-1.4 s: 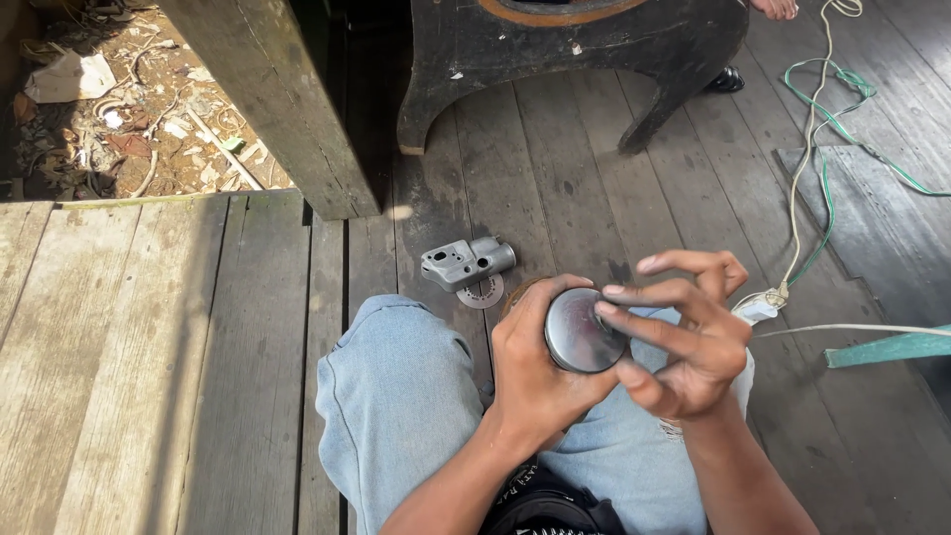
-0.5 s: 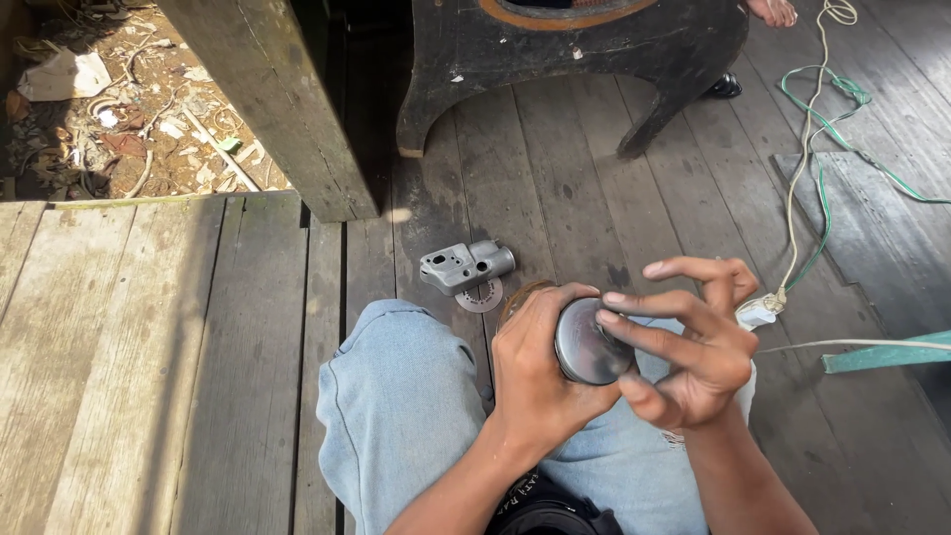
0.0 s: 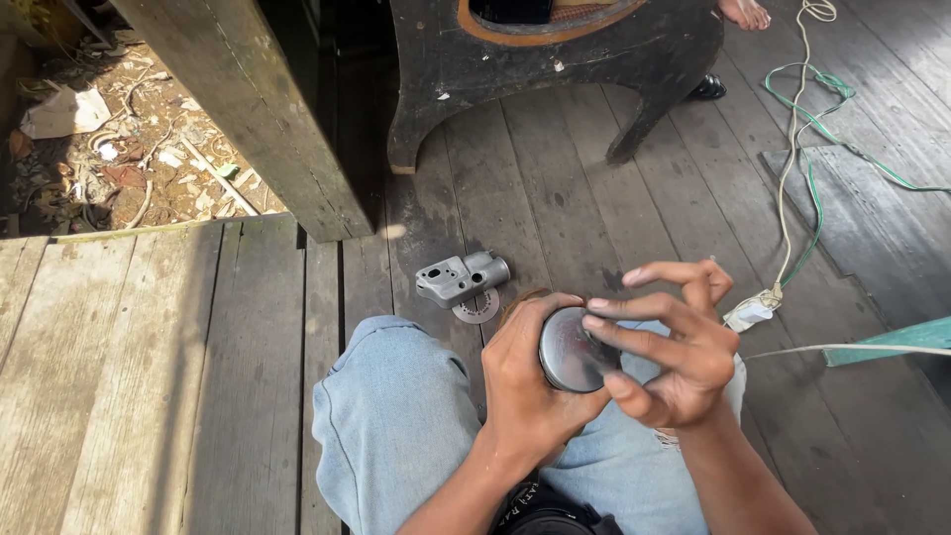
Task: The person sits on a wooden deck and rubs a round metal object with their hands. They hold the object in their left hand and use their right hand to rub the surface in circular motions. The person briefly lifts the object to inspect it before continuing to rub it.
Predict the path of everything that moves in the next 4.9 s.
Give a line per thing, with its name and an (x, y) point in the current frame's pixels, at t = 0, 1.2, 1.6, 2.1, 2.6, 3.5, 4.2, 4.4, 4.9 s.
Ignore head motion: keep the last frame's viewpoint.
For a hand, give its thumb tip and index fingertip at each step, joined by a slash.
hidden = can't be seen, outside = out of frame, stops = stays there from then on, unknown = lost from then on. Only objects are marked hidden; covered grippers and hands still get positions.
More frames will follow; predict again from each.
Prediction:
round metal piston: (578, 349) (587, 349) (584, 353) (583, 350) (585, 347) (601, 368) (615, 379) (613, 377) (610, 373)
small dark piece of sandpaper: (602, 349) (604, 356) (610, 360) (608, 354) (613, 346) (623, 360) (621, 396) (623, 365) (618, 385)
left hand: (616, 371)/(576, 303) (640, 383)/(588, 302) (622, 381)/(587, 303) (623, 382)/(589, 300) (629, 374)/(584, 300) (642, 379)/(607, 316) (649, 383)/(620, 331) (644, 381)/(623, 327) (643, 380)/(611, 321)
right hand: (605, 380)/(583, 328) (610, 405)/(580, 346) (615, 435)/(578, 374) (627, 423)/(588, 360) (627, 390)/(600, 341) (620, 360)/(592, 261) (617, 407)/(578, 271) (621, 368)/(599, 253) (619, 368)/(579, 274)

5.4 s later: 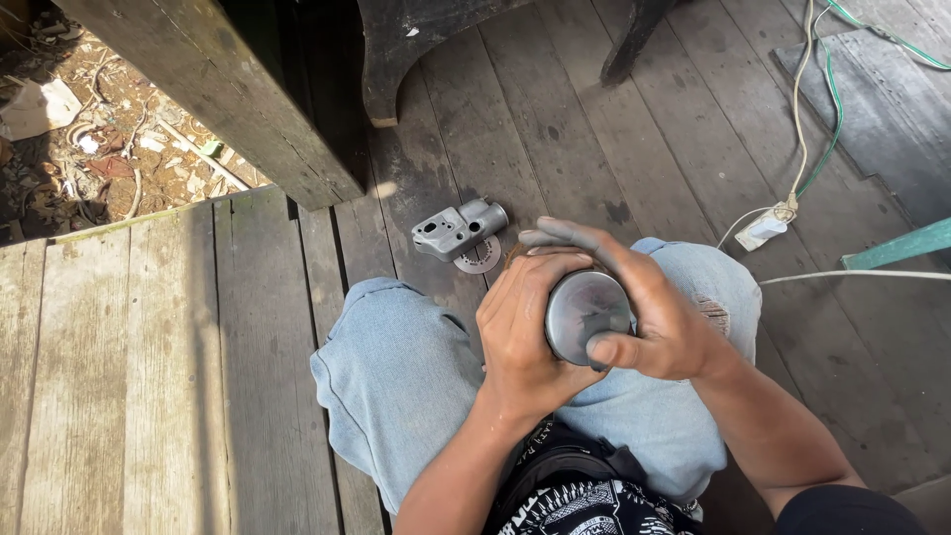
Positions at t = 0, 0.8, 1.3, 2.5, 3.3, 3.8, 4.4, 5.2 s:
small dark piece of sandpaper: (599, 351) (597, 339) (616, 299) (617, 307) (617, 314) (619, 310) (620, 303) (619, 300)
right hand: (593, 358)/(545, 225) (593, 343)/(548, 230) (607, 298)/(593, 197) (606, 315)/(608, 200) (606, 321)/(594, 227) (609, 318)/(586, 225) (611, 312)/(587, 227) (607, 308)/(585, 215)

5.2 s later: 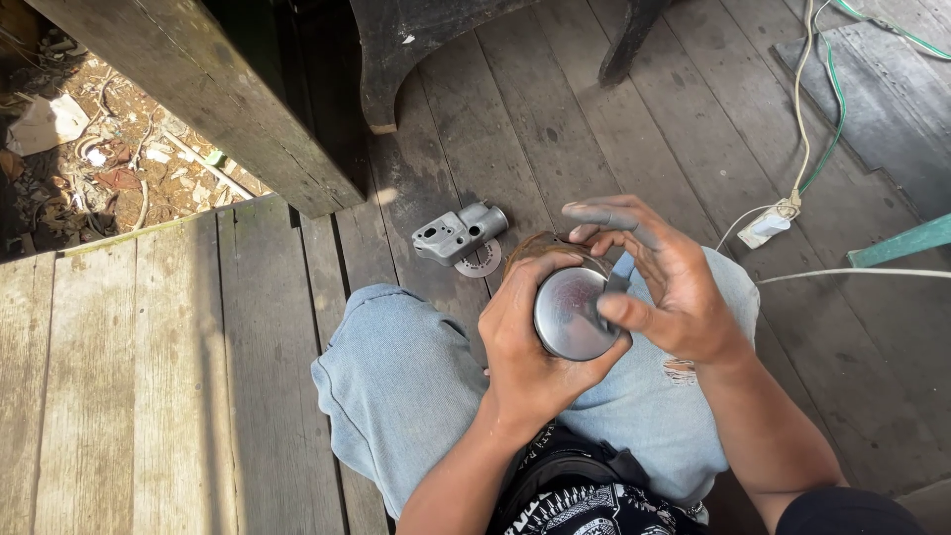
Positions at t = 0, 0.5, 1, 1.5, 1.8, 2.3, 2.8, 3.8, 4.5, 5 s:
round metal piston: (576, 312) (576, 309) (573, 313) (574, 309) (574, 308) (562, 308) (557, 304) (547, 299) (548, 299) (538, 297)
small dark piece of sandpaper: (611, 300) (611, 277) (612, 291) (598, 327) (588, 327) (586, 293) (576, 292) (554, 332) (565, 291) (563, 308)
left hand: (625, 332)/(573, 258) (619, 330)/(572, 258) (618, 329)/(569, 258) (618, 327)/(571, 256) (616, 327)/(574, 258) (590, 295)/(563, 263) (587, 299)/(559, 259) (576, 293)/(548, 261) (578, 292)/(554, 259) (574, 285)/(546, 257)
right hand: (599, 308)/(575, 216) (602, 273)/(585, 202) (601, 291)/(574, 214) (590, 323)/(566, 223) (578, 324)/(561, 222) (568, 292)/(559, 216) (569, 277)/(559, 215) (533, 330)/(535, 225) (556, 279)/(558, 207) (545, 303)/(552, 216)

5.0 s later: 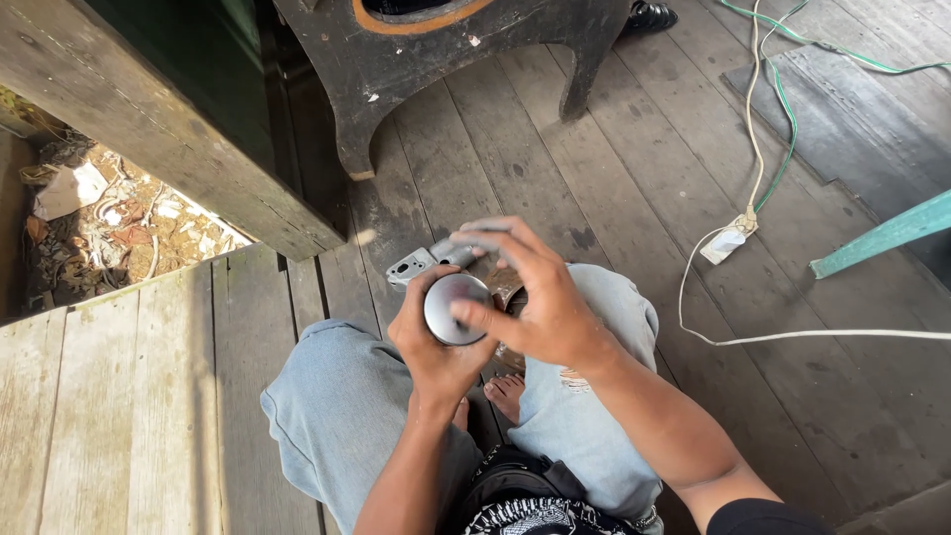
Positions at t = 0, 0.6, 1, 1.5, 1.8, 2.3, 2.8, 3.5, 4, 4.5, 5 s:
round metal piston: (458, 309) (461, 302) (463, 306) (461, 304) (438, 278) (433, 164) (440, 154) (457, 185) (437, 188) (438, 200) (464, 195)
small dark piece of sandpaper: (465, 317) (462, 314) (460, 312) (448, 301) (428, 275) hidden hidden hidden hidden hidden hidden
left hand: (492, 297)/(460, 273) (496, 295)/(466, 270) (492, 296)/(467, 271) (498, 315)/(461, 263) (470, 289)/(429, 237) (432, 307)/(428, 284) (460, 334)/(469, 318) (439, 328)/(438, 327) (455, 356)/(450, 348) (462, 353)/(461, 355) (457, 347)/(453, 344)
right hand: (447, 312)/(452, 237) (441, 321)/(445, 238) (443, 315)/(444, 245) (447, 295)/(442, 234) (427, 264)/(419, 266) (447, 121)/(411, 150) (456, 111)/(441, 140) (468, 149)/(450, 153) (449, 160)/(437, 185) (443, 175)/(445, 196) (472, 170)/(473, 193)

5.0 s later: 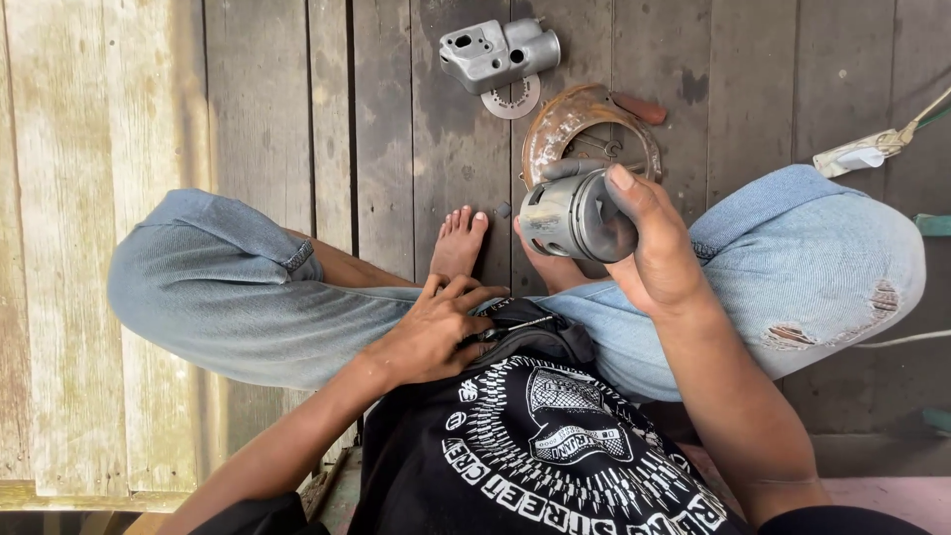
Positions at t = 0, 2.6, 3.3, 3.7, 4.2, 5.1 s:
round metal piston: (580, 215) (610, 401) (534, 524) (531, 525) outside outside
left hand: (490, 346)/(484, 336) outside (579, 524)/(527, 480) outside/(539, 488) outside outside
right hand: (609, 166)/(597, 221) (674, 378)/(575, 354) outside/(528, 500) outside outside outside

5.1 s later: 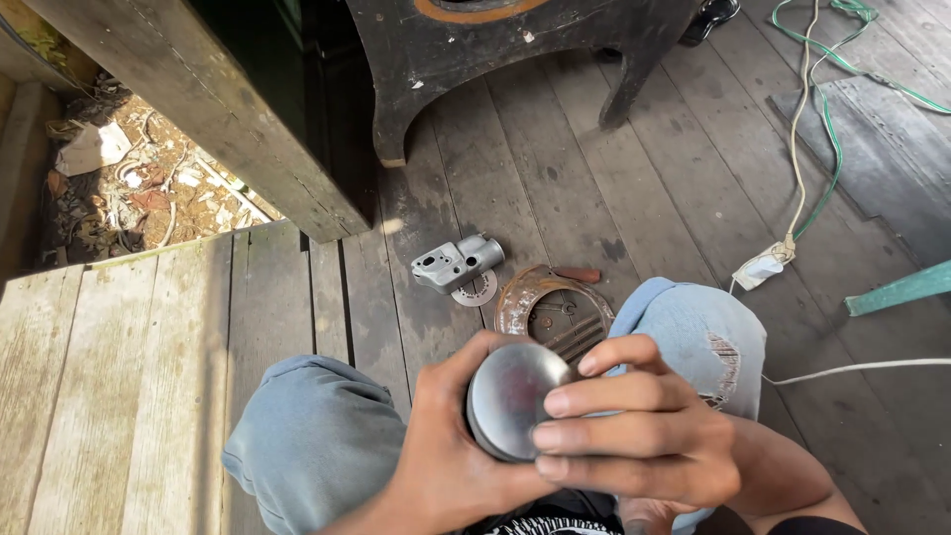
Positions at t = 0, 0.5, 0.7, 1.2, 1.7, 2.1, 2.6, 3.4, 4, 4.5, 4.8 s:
round metal piston: (520, 401) (528, 357) (517, 349) (516, 355) (529, 376) (518, 370) (525, 364) (530, 356) (528, 352) stops
small dark piece of sandpaper: hidden hidden hidden hidden hidden hidden hidden (554, 358) (558, 344) (556, 346) (555, 333)
left hand: (573, 462)/(542, 369) (573, 409)/(556, 341) (563, 394)/(549, 326) (565, 397)/(542, 332) (570, 413)/(549, 338) (563, 411)/(547, 339) (575, 401)/(556, 332) (564, 397)/(553, 320) (574, 387)/(553, 316) (568, 386)/(547, 309) (574, 379)/(546, 308)
right hand: (620, 528)/(549, 471) (561, 485)/(532, 421) (552, 451)/(525, 400) (550, 445)/(530, 360) (556, 448)/(528, 358) (553, 486)/(519, 386) (557, 455)/(526, 354) (553, 476)/(513, 378) (558, 449)/(515, 365) (567, 460)/(515, 373) (571, 435)/(520, 354)

